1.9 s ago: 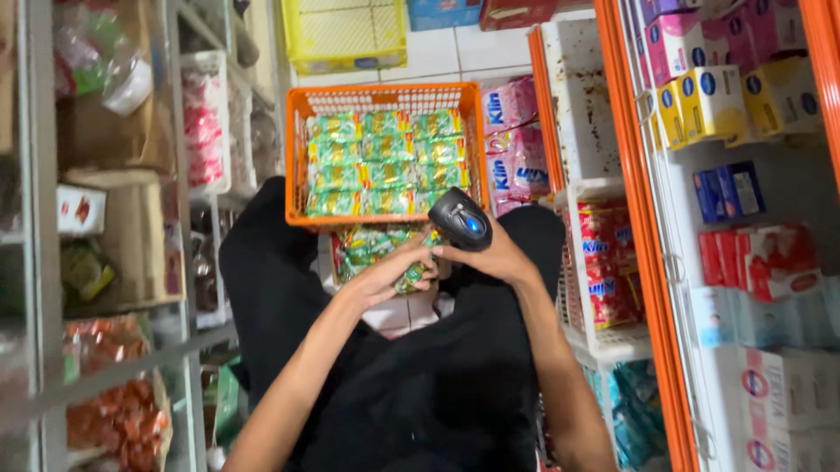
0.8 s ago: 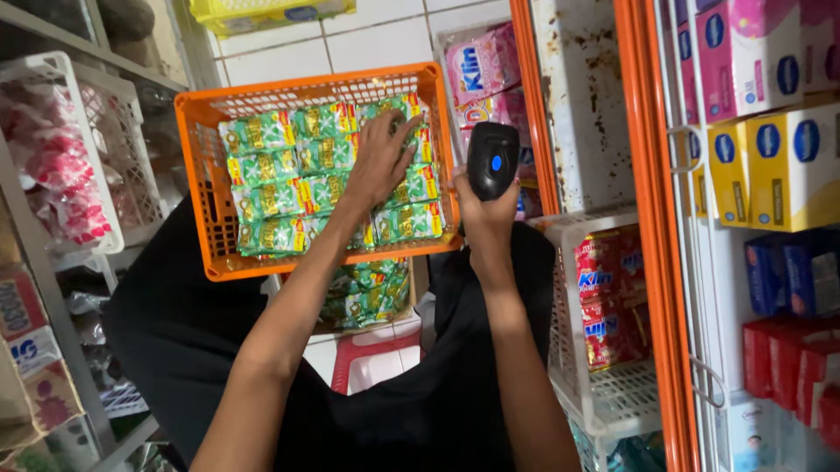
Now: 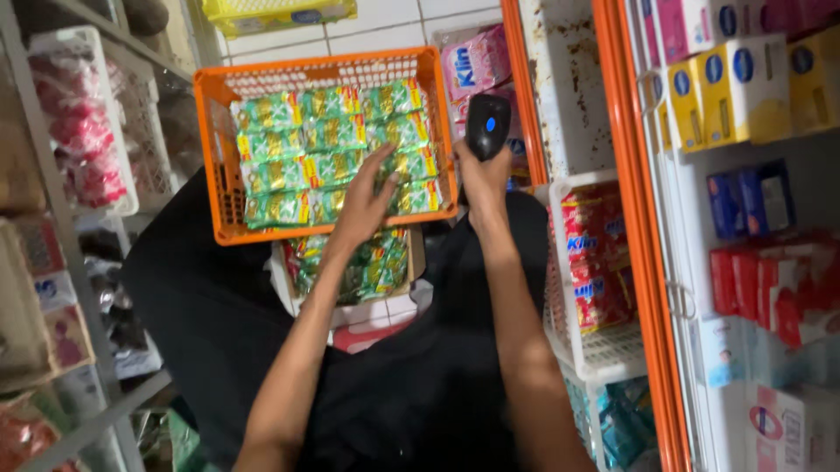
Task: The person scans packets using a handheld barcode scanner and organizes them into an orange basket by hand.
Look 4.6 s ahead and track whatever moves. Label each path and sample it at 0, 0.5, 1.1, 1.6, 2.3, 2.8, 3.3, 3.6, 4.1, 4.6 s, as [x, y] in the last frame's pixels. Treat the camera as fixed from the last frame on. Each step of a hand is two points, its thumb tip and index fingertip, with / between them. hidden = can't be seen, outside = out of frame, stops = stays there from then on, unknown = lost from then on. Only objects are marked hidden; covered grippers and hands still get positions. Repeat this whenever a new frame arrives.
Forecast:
black barcode scanner: [487, 126] [464, 172] [425, 240] [391, 254] [366, 371] [341, 367] [345, 337] [340, 201] [329, 147] [345, 123]
green sachet packet: hidden hidden [372, 263] [350, 273] [285, 345] [312, 327] [289, 340] [260, 212] [263, 170] [256, 152]
left hand: [399, 174]/[395, 142] [381, 274]/[374, 252] [367, 265]/[357, 263] [349, 274]/[337, 244] [250, 311]/[309, 271] [291, 293]/[331, 291] [272, 313]/[326, 286] [282, 228]/[261, 176] [302, 182]/[283, 146] [296, 171]/[280, 135]
right hand: [458, 143]/[461, 146] [433, 183]/[438, 176] [403, 264]/[412, 261] [384, 280]/[389, 260] [343, 396]/[330, 387] [315, 394]/[316, 390] [320, 364]/[314, 357] [321, 228]/[323, 228] [316, 174]/[319, 178] [332, 152]/[337, 157]

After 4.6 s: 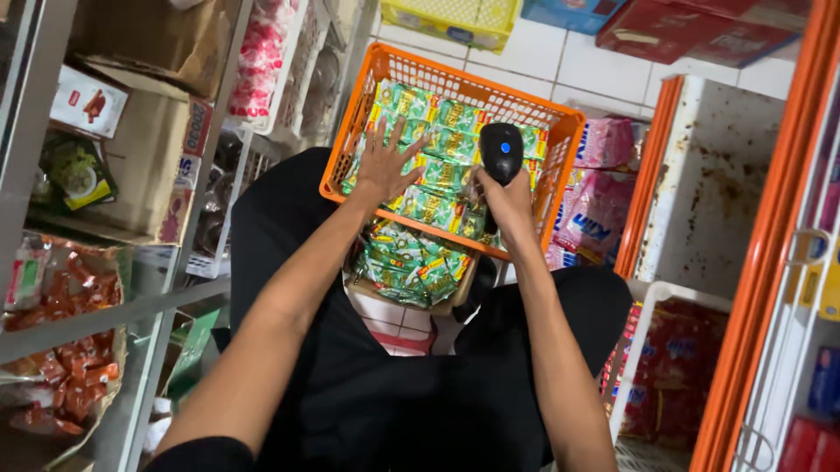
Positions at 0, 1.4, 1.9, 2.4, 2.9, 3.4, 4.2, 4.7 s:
black barcode scanner: [500, 151] [414, 328] [394, 372] [390, 357] [397, 350] [403, 351] [545, 242] [618, 213]
green sachet packet: hidden [371, 266] [364, 282] [372, 281] [383, 278] [388, 281] [471, 255] [507, 228]
left hand: [425, 168]/[428, 132] [370, 231]/[399, 255] [363, 234]/[399, 272] [374, 237]/[409, 272] [383, 235]/[419, 268] [391, 236]/[426, 271] [452, 255]/[454, 215] [501, 224]/[524, 218]
right hand: [476, 169]/[476, 174] [406, 339]/[404, 350] [375, 380]/[379, 393] [369, 372]/[370, 372] [376, 364]/[377, 362] [382, 366]/[383, 367] [510, 254]/[521, 256] [581, 213]/[585, 212]

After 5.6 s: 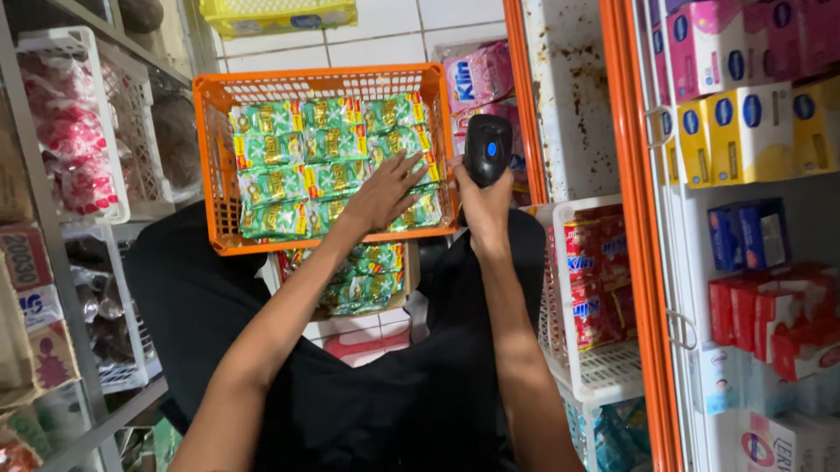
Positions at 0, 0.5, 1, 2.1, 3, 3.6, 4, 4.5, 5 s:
black barcode scanner: [487, 148] [487, 148] [475, 146] [395, 310] [332, 335] [364, 312] [382, 291] [332, 172] [276, 171]
green sachet packet: hidden hidden hidden [349, 342] [252, 296] [321, 315] [332, 336] [281, 200] [251, 188]
left hand: [419, 198]/[428, 164] [420, 180]/[423, 147] [395, 189]/[400, 163] [344, 387]/[315, 351] [234, 292]/[247, 268] [322, 297]/[334, 298] [303, 325]/[337, 313] [262, 199]/[255, 167] [253, 216]/[254, 211]
right hand: [454, 164]/[457, 162] [453, 165]/[458, 162] [445, 161]/[448, 160] [355, 325]/[365, 316] [316, 360]/[327, 345] [334, 337]/[349, 299] [357, 319]/[371, 307] [320, 209]/[328, 201] [277, 205]/[284, 200]

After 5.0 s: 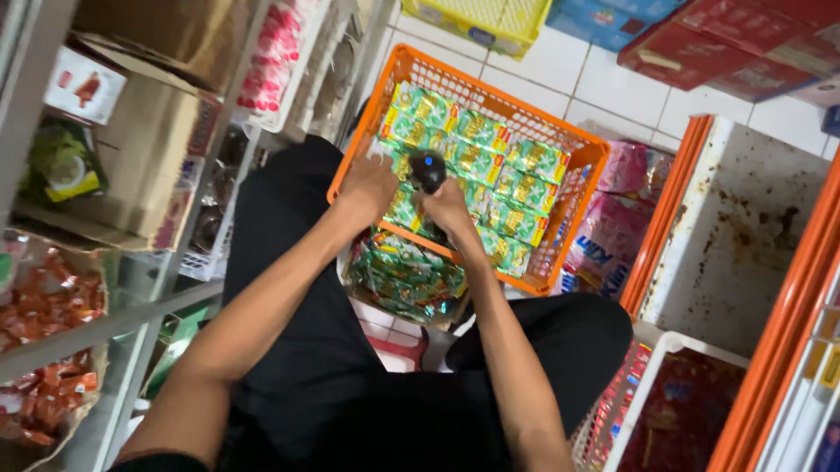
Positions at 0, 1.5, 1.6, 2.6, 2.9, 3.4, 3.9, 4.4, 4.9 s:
black barcode scanner: [427, 170] [528, 198] [502, 204] [455, 215] [458, 212] [463, 205] [472, 198] [505, 226] [479, 347]
green sachet packet: [394, 170] [396, 201] [395, 204] [391, 203] [389, 203] [392, 200] [400, 201] [396, 200] [392, 200]
left hand: [381, 194]/[382, 189] [393, 204]/[411, 203] [391, 203]/[406, 203] [396, 216]/[404, 204] [398, 218]/[406, 202] [403, 210]/[412, 199] [415, 191]/[434, 168] [433, 204]/[445, 189] [413, 304]/[420, 285]
right hand: [410, 198]/[416, 197] [502, 220]/[507, 207] [490, 229]/[492, 219] [460, 240]/[464, 226] [461, 236]/[463, 223] [465, 228]/[470, 214] [472, 222]/[473, 209] [481, 242]/[492, 231] [452, 344]/[453, 352]

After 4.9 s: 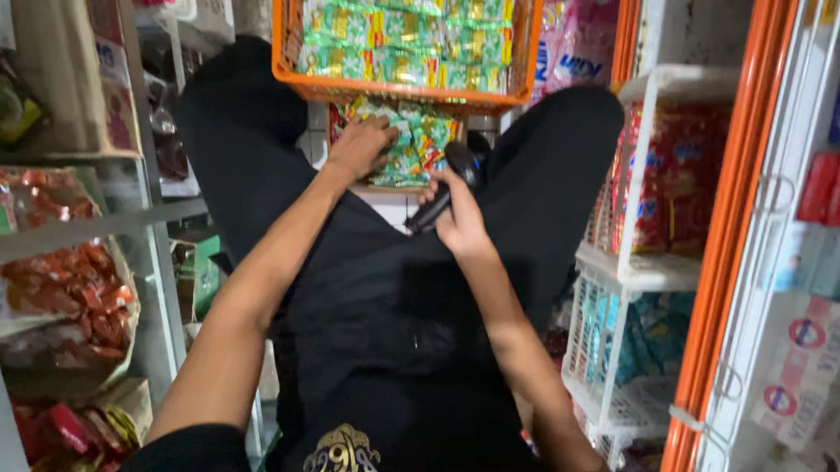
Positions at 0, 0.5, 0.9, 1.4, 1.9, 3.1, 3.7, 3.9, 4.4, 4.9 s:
black barcode scanner: [459, 168] [456, 158] [459, 160] [441, 156] [423, 157] [473, 146] [523, 77] [523, 78] [519, 77] [505, 84]
green sachet packet: hidden [392, 145] [390, 145] [373, 136] [377, 138] [414, 131] outside outside outside hidden
left hand: [389, 163]/[389, 143] [386, 168]/[386, 150] [385, 151]/[383, 145] [373, 97]/[394, 107] [365, 86]/[415, 106] [417, 154]/[418, 111] outside outside [491, 2]/outside [335, 128]/[336, 118]
right hand: [434, 175]/[437, 182] [430, 164]/[434, 169] [432, 164]/[435, 170] [420, 161]/[413, 162] [402, 173]/[400, 152] [459, 148]/[458, 145] [508, 82]/[506, 86] [505, 91]/[500, 93] [498, 85]/[498, 91] [496, 100]/[498, 110]

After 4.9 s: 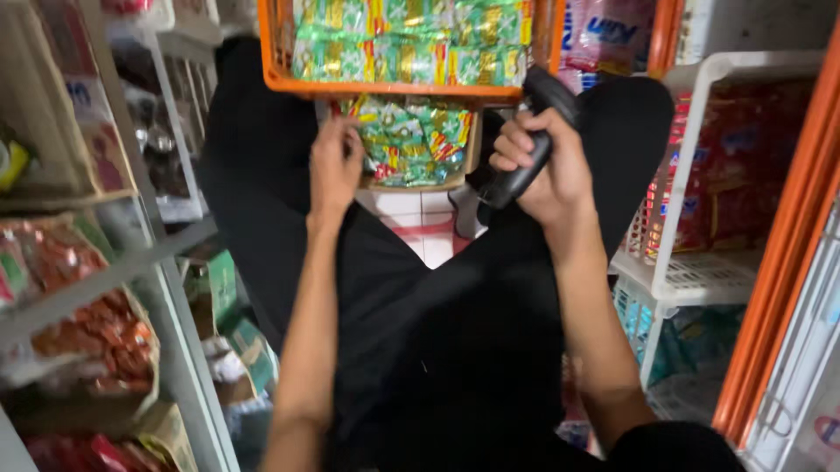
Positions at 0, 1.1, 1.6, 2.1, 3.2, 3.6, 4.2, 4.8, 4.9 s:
black barcode scanner: [549, 101] [520, 109] [460, 254] [517, 289] [493, 27] outside [483, 16] [473, 173] [471, 170]
green sachet packet: hidden [445, 117] [419, 153] [434, 205] outside outside outside stops
left hand: [356, 135]/[358, 124] [446, 127]/[447, 100] [422, 157]/[422, 116] [432, 209]/[435, 171] outside [436, 6]/outside [435, 156]/[431, 132] [423, 174]/[427, 150] [420, 174]/[425, 152]
right hand: [538, 119]/[538, 131] [475, 131]/[486, 112] [434, 274]/[449, 283] [471, 304]/[484, 308] [476, 53]/[487, 39] [468, 36]/[474, 1] [461, 44]/[468, 32] [446, 192]/[450, 182] [445, 188]/[447, 188]

